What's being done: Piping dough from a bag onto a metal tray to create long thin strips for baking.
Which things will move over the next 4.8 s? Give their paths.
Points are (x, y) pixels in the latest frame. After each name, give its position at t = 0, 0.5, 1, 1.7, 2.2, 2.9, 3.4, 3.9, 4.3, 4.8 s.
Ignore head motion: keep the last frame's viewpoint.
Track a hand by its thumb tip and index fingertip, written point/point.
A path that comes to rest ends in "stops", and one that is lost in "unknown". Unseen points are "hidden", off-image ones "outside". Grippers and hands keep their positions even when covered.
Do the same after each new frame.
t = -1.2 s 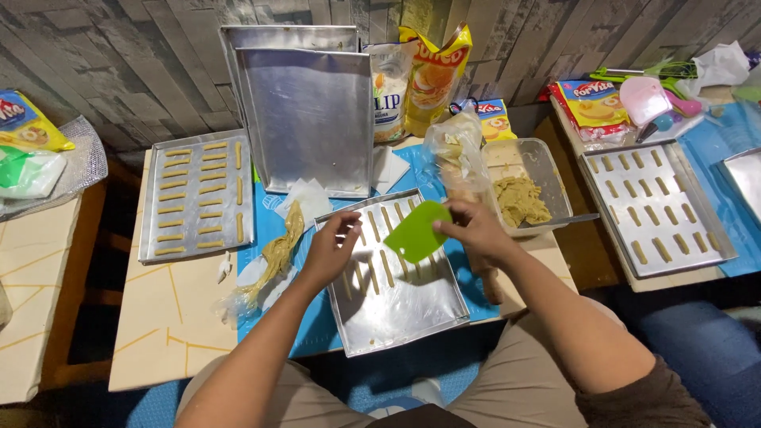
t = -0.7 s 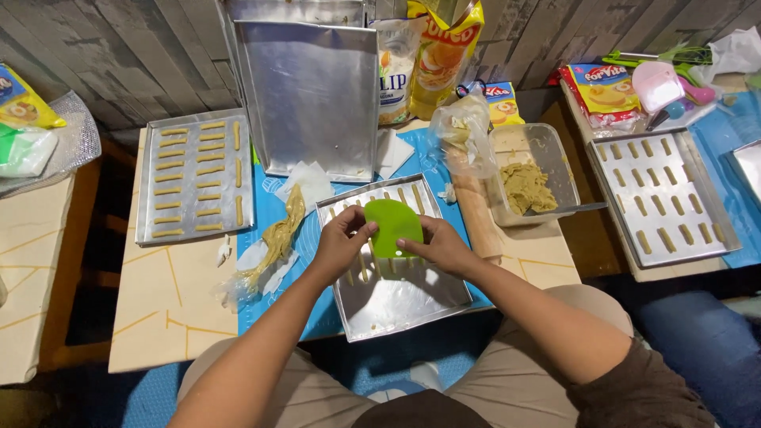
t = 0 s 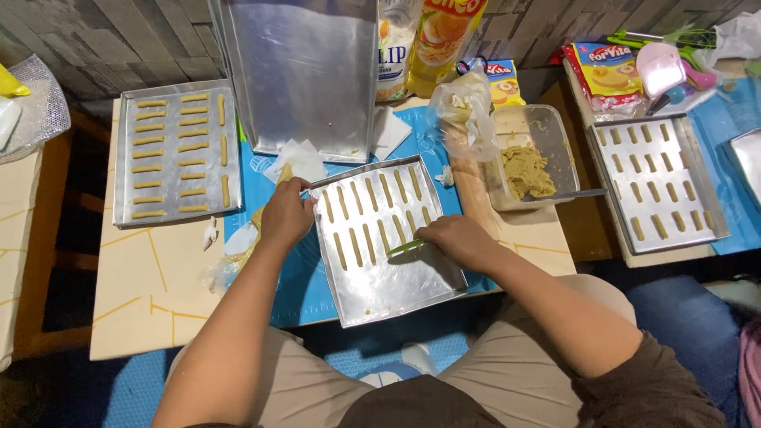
green plastic dough scraper: (405, 248) (405, 250) (406, 255) (410, 248) (447, 184) (504, 148) (477, 152) (364, 261) stops
right hand: (436, 240)/(418, 237) (435, 242)/(416, 239) (430, 245)/(415, 242) (440, 246)/(419, 231) (463, 193)/(463, 178) (511, 157)/(514, 153) (496, 161)/(489, 152) (387, 259)/(380, 258) (385, 259)/(376, 258) (385, 260)/(373, 257)

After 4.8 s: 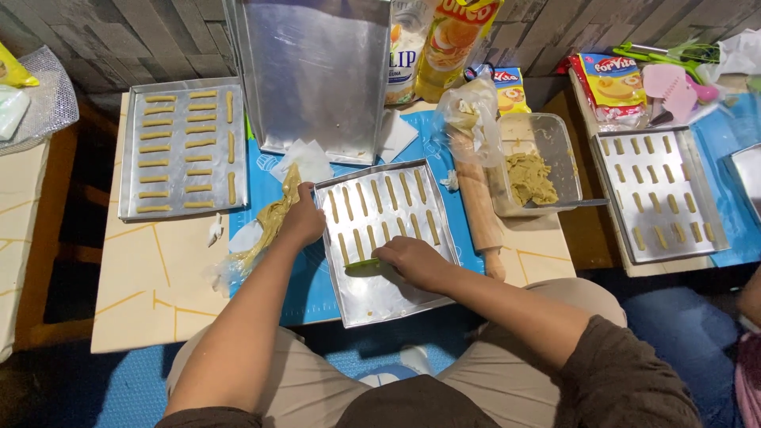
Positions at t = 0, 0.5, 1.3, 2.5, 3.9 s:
green plastic dough scraper: (365, 265) (369, 269) (550, 134) (384, 228) (358, 275)
right hand: (388, 261)/(377, 257) (390, 271)/(382, 264) (560, 139)/(563, 136) (405, 228)/(397, 221) (376, 269)/(364, 263)

